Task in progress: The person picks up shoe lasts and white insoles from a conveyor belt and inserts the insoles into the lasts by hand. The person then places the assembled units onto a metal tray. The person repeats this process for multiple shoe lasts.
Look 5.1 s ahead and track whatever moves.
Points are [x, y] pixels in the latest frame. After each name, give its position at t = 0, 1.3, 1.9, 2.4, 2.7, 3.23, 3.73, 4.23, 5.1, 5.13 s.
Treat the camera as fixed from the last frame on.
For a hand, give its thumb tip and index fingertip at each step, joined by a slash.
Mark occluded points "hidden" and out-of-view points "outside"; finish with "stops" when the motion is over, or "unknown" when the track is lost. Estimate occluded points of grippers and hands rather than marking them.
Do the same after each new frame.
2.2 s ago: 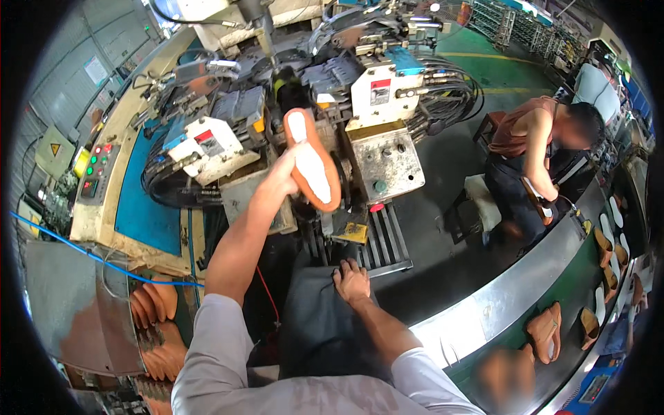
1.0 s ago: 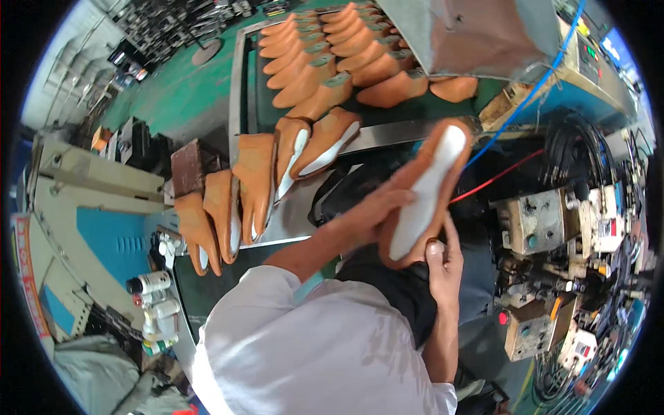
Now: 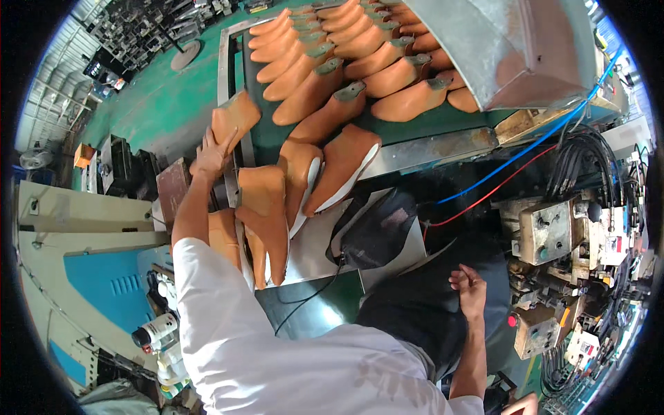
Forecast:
tan shoe on last with white insole: hidden hidden outside [360, 408] outside [482, 348] [484, 340] [487, 341] [587, 308] [586, 309]
left hand: [228, 155]/[234, 125] [295, 109]/[293, 110] [469, 350]/[469, 357] [461, 363]/[460, 366] [472, 395]/[475, 397] [516, 324]/[517, 320] [513, 313]/[513, 311] [511, 313]/[512, 313] [502, 295]/[515, 282] [499, 298]/[511, 283]
right hand: [461, 273]/[459, 266] [453, 272]/[453, 262] outside [348, 395]/[340, 409] [408, 409]/[400, 409] [495, 338]/[502, 341] [468, 339]/[496, 336] [449, 352]/[478, 344] [570, 315]/[586, 310] [570, 315]/[585, 310]

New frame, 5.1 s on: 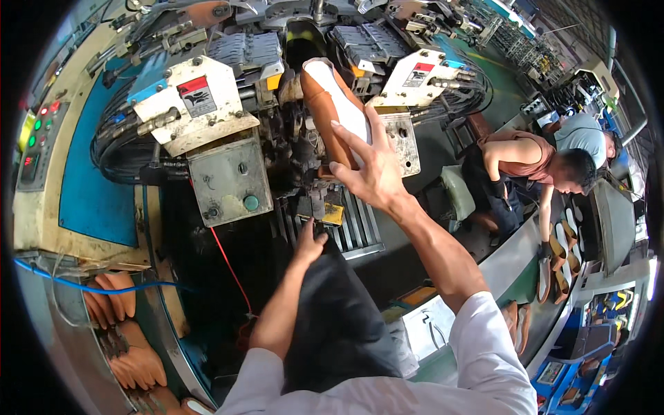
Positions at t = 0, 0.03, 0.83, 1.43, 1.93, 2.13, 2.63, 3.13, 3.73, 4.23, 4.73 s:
tan shoe on last with white insole: [336, 114] [339, 114] [322, 140] [316, 139] [328, 135] [324, 130] [310, 82] [310, 69] [317, 73] stops
tan shoe on last with white insole: [481, 362] [481, 362] [481, 362] [481, 362] [481, 362] [481, 362] [481, 362] [481, 362] [481, 362] [481, 362] [447, 374]
left hand: [323, 234]/[307, 214] [327, 237]/[310, 216] [299, 268]/[296, 258] [292, 267]/[290, 258] [296, 262]/[294, 256] [292, 264]/[290, 257] [290, 266]/[289, 260] [294, 271]/[293, 262] [284, 261]/[284, 254] [266, 249]/[266, 241] [371, 290]/[375, 282]
right hand: [339, 168]/[336, 125] [339, 167]/[337, 125] [329, 219]/[350, 178] [310, 194]/[316, 179] [314, 192]/[316, 148] [318, 188]/[313, 147] [296, 124]/[296, 81] [300, 98]/[301, 61] [373, 278]/[374, 257] [465, 391]/[484, 381] [433, 376]/[456, 376]

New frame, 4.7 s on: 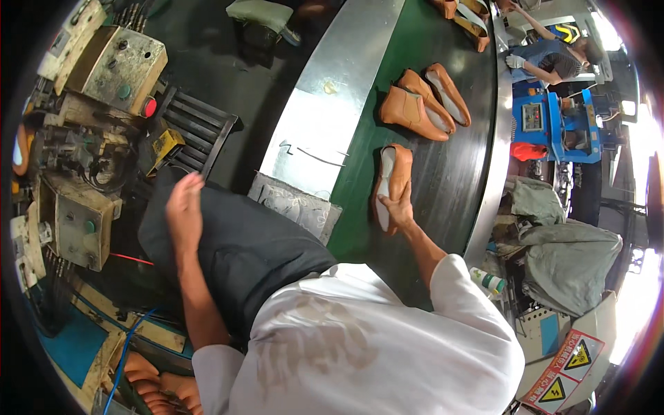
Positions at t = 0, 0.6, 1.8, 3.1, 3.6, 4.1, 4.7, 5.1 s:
tan shoe on last with white insole: hidden hidden hidden [45, 170] [105, 275] [141, 273] [146, 266] [144, 262]
tan shoe on last with white insole: [392, 187] [186, 233] [168, 234] [41, 142] [33, 160] [38, 151] [30, 150] hidden
left hand: [193, 186]/[194, 174] [143, 194]/[138, 180] [138, 204]/[138, 199] [39, 186]/[42, 165] [111, 293]/[116, 266] [149, 283]/[143, 260] [158, 276]/[151, 261] [164, 278]/[160, 263]
right hand: [382, 197]/[412, 179] [222, 243]/[217, 180] [235, 245]/[192, 251] [94, 163]/[57, 161] [66, 180]/[40, 180] [69, 177]/[45, 169] [55, 170]/[33, 161] unknown

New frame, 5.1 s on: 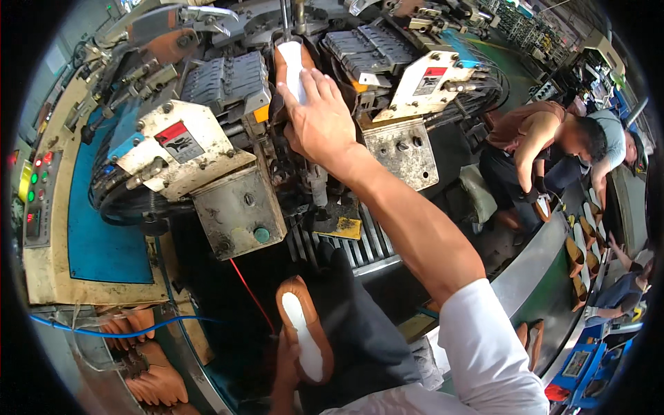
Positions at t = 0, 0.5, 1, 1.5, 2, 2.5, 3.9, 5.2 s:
tan shoe on last with white insole: [304, 330] [309, 333] [290, 373] outside outside outside outside outside
tan shoe on last with white insole: [296, 81] [286, 66] [323, 93] stops
left hand: [298, 346]/[289, 322] [304, 350]/[299, 322] [313, 380]/[266, 352] outside outside outside outside outside
right hand: [292, 121]/[285, 80] [288, 98]/[277, 64] [306, 338]/[295, 317] [274, 405]/[256, 394] [318, 333]/[314, 327] [319, 330]/[317, 321] [347, 317]/[349, 310] [340, 307]/[338, 298]

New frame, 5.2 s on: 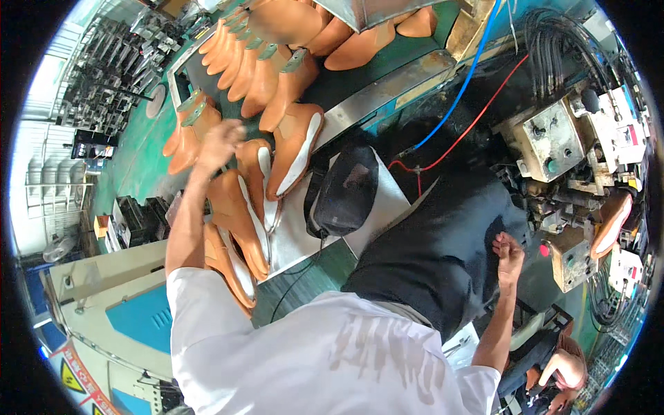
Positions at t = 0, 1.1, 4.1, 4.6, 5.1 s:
tan shoe on last with white insole: [294, 148] [202, 127] [196, 135] stops
tan shoe on last with white insole: [238, 218] [238, 218] [240, 222] [166, 92] [170, 95]
left hand: [242, 128]/[243, 125] [196, 151]/[173, 126] [237, 218]/[223, 208] [164, 104]/[152, 90] [184, 83]/[185, 70]

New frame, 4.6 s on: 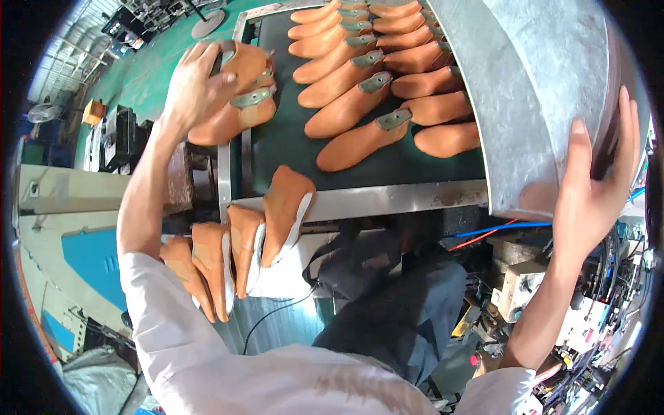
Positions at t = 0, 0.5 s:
tan shoe on last with white insole: [239, 68] [232, 49]
left hand: [227, 80]/[222, 50] [253, 45]/[263, 30]
right hand: [590, 119]/[620, 89] [591, 145]/[633, 123]

